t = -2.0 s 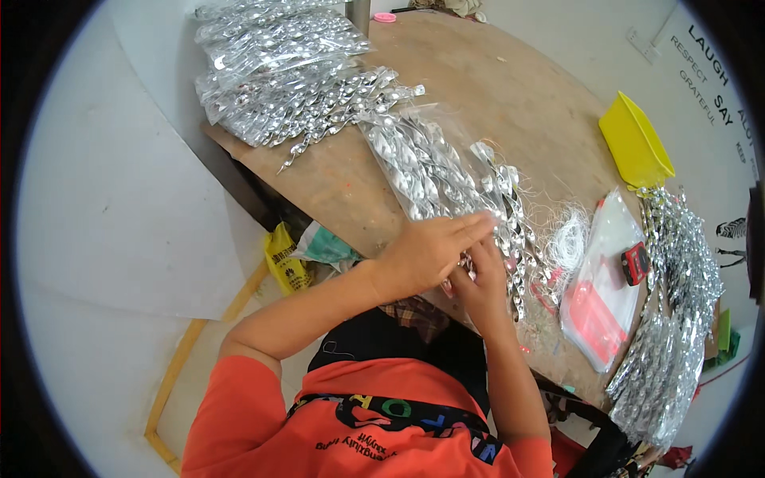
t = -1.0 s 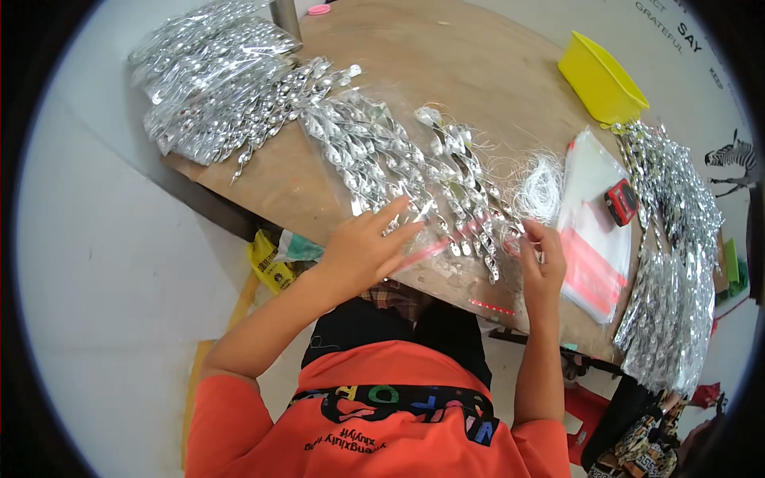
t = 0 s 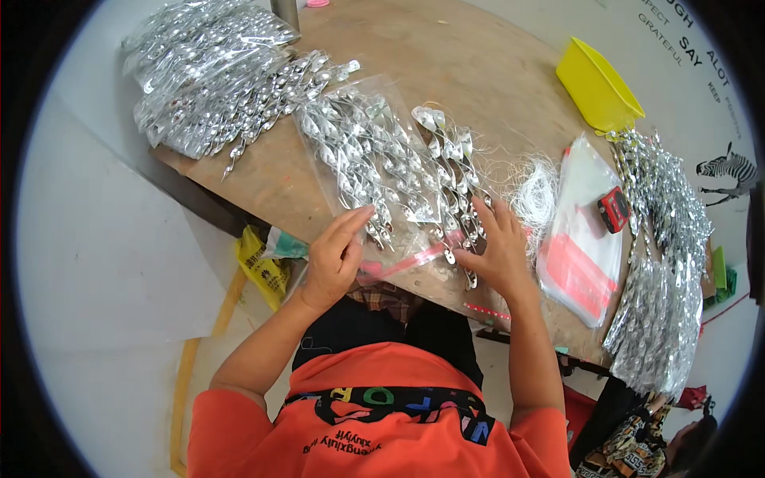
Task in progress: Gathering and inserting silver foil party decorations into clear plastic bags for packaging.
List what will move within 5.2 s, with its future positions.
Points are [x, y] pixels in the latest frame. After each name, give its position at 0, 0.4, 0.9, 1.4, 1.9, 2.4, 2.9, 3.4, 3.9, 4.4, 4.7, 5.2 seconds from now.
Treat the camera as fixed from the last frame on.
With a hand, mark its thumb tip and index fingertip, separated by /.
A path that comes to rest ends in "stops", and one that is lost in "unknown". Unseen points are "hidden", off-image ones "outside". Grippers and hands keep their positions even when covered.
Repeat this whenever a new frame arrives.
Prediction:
bunch of silver foil spirals: [454, 185] [455, 178] [481, 187] [521, 215] [543, 235] [562, 275] [515, 262] [501, 268] [511, 313] [489, 269] [488, 278] [516, 306]
left hand: [353, 238]/[369, 209] [355, 239]/[369, 213] [357, 237]/[373, 211] [380, 237]/[400, 211] [388, 239]/[410, 211] [522, 247]/[518, 227] [516, 227]/[530, 231] [515, 247]/[518, 232] [526, 308]/[530, 283] [504, 251]/[508, 240] [502, 256]/[503, 256] [532, 300]/[531, 290]
right hand: [462, 250]/[482, 198] [472, 247]/[480, 199] [491, 233]/[499, 185] [516, 262]/[538, 219] [540, 281]/[562, 243] [530, 323]/[557, 285] [496, 317]/[520, 270] [503, 327]/[516, 271] [573, 180]/[537, 177] [493, 297]/[517, 245] [466, 328]/[508, 261] [505, 346]/[531, 281]

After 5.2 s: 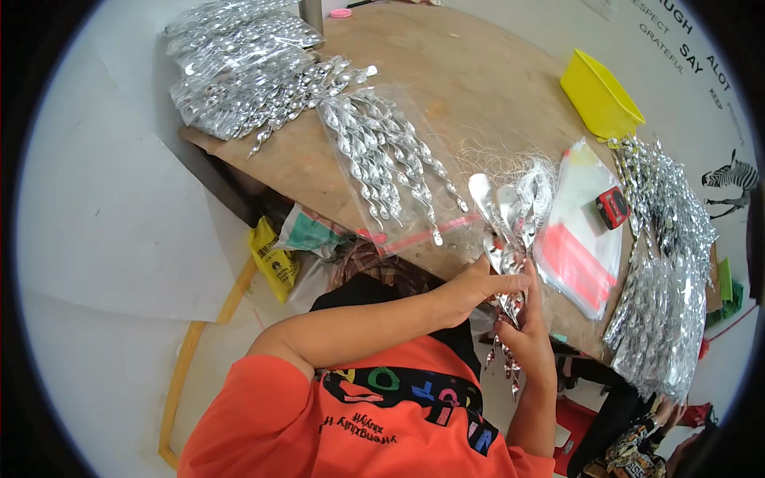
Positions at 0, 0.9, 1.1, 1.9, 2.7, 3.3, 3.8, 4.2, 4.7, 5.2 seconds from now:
clear plastic bag of silver foil spirals: [385, 165] [385, 165] [385, 165] [384, 158] [384, 150] [379, 148] [379, 143] [379, 134] [392, 147] [398, 166]
bunch of silver foil spirals: [508, 272] [492, 280] [488, 279] [499, 312] [458, 273] [448, 261] [429, 199] [423, 176] [415, 169] hidden
left hand: [525, 273]/[525, 267] [514, 276]/[515, 273] [508, 274]/[511, 277] [420, 225]/[424, 207] [411, 186]/[432, 160] [410, 196]/[435, 169] [420, 203]/[443, 174] [416, 201]/[436, 176] [422, 192]/[448, 166] [425, 173]/[425, 138]
right hand: [501, 324]/[527, 262] [481, 310]/[510, 258] [478, 315]/[502, 265] [495, 346]/[507, 291] [457, 308]/[471, 256] [439, 289]/[457, 237] [423, 194]/[436, 164] [422, 164]/[435, 142] [434, 250]/[439, 221] [513, 205]/[525, 184]

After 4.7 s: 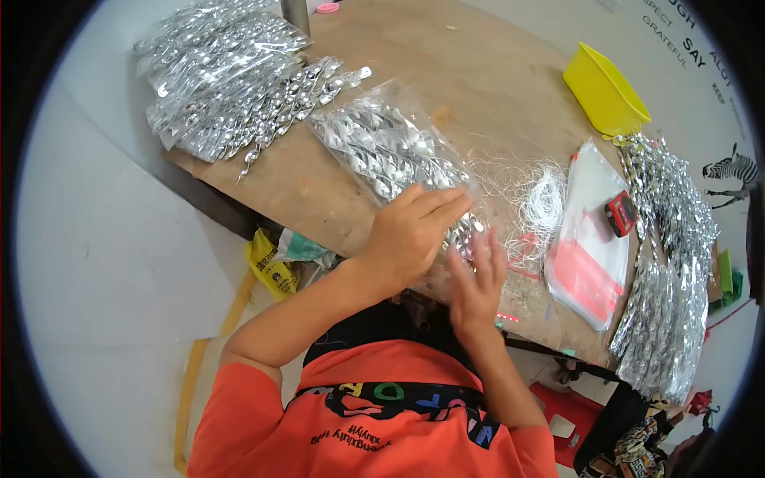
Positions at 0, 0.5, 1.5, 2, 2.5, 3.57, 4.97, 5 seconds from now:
clear plastic bag of silver foil spirals: [400, 173] [407, 191] [427, 202] [434, 217] [432, 218] [491, 138] [498, 216] [492, 221]
left hand: [436, 224]/[465, 197] [437, 202]/[436, 161] [359, 209]/[345, 172] [375, 214]/[362, 181] [395, 184]/[392, 186] [414, 172]/[419, 127] [441, 192]/[455, 171] [439, 192]/[454, 173]
right hand: [446, 277]/[452, 249] [528, 228]/[540, 203] [533, 172]/[525, 168] [534, 197]/[546, 184] [500, 213]/[530, 183] [566, 155]/[572, 123] [621, 251]/[604, 204] [609, 254]/[596, 203]

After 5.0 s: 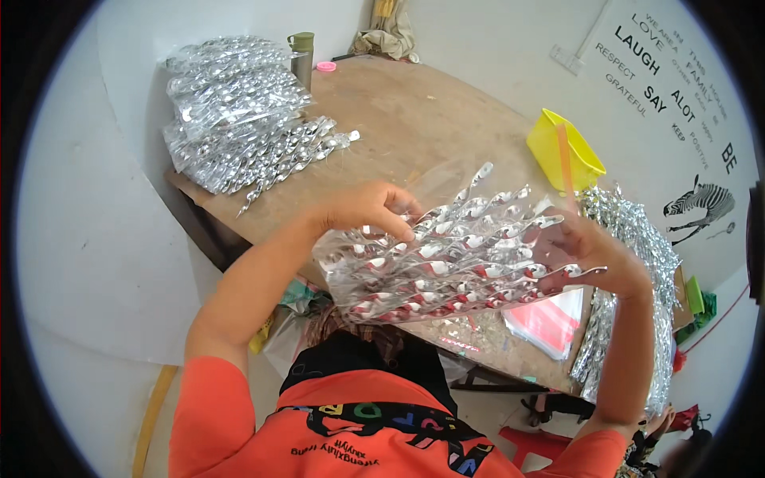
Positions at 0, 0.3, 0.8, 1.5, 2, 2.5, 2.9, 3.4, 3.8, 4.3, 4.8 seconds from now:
clear plastic bag of silver foil spirals: [452, 256] [401, 279] [400, 283] [379, 276] [385, 276] [385, 276] [387, 273] [384, 271] [387, 276] [393, 273] [398, 273]
left hand: [412, 236]/[423, 223] [395, 241]/[398, 213] [363, 316]/[375, 293] [391, 305]/[403, 280] [385, 305]/[392, 286] [387, 301]/[393, 283] [386, 298]/[393, 280] [387, 296]/[392, 282] [391, 299]/[398, 277] [412, 269]/[419, 234] [407, 278]/[420, 250]
right hand: [543, 272]/[530, 237] [477, 303]/[472, 284] [479, 291]/[478, 269] [429, 292]/[421, 268] [431, 282]/[429, 256] [434, 298]/[432, 272] [439, 312]/[439, 284] [456, 280]/[446, 263] [456, 286]/[453, 269] [478, 309]/[479, 292] [485, 306]/[487, 297]

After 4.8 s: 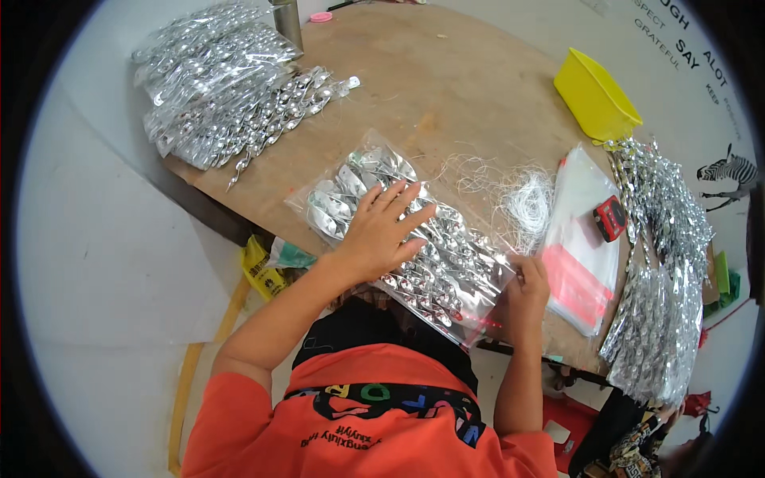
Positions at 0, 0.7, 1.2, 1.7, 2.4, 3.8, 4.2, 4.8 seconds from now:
clear plastic bag of silver foil spirals: [409, 237] [407, 239] [403, 237] [410, 239] [409, 236] [410, 236] [473, 192] [486, 152]
left hand: [418, 243]/[433, 210] [415, 245]/[426, 215] [415, 237]/[422, 208] [428, 253]/[435, 216] [428, 258]/[431, 218] [440, 191]/[437, 185] [438, 99]/[436, 103] [392, 136]/[393, 134]
right hand: [511, 274]/[514, 263] [506, 264]/[506, 258] [493, 266]/[494, 244] [494, 268]/[502, 243] [518, 268]/[516, 252] [510, 282]/[516, 263] [570, 250]/[550, 218] [590, 150]/[570, 137]

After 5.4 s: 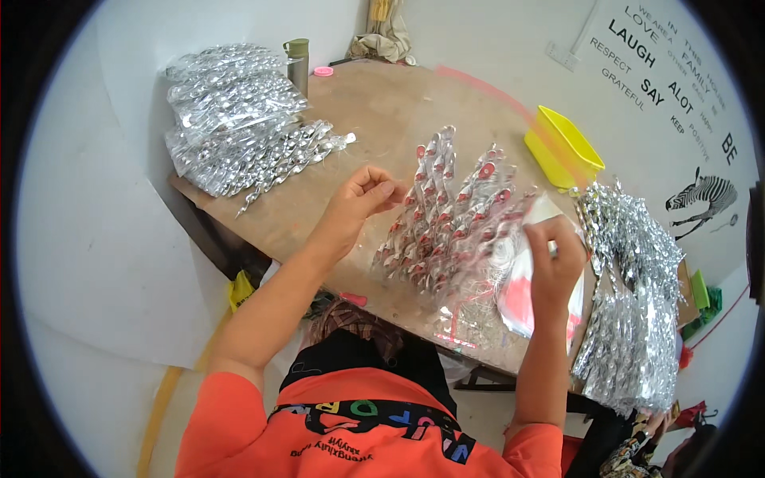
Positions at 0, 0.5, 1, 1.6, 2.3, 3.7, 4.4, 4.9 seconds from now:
clear plastic bag of silver foil spirals: [460, 209] [460, 210] [466, 219] [478, 221] [474, 228] [472, 213] [470, 203] [453, 198]
left hand: [389, 184]/[392, 185] [392, 191]/[395, 185] [415, 239]/[417, 204] [424, 241]/[425, 224] [440, 232]/[450, 217] [432, 234]/[434, 216] [432, 248]/[429, 214] [424, 241]/[424, 208]
right hand: [532, 221]/[539, 239] [545, 224]/[541, 223] [515, 251]/[512, 222] [641, 189]/[639, 156] [471, 191]/[452, 176] [526, 209]/[522, 198] [541, 156]/[536, 115] [465, 234]/[480, 200]

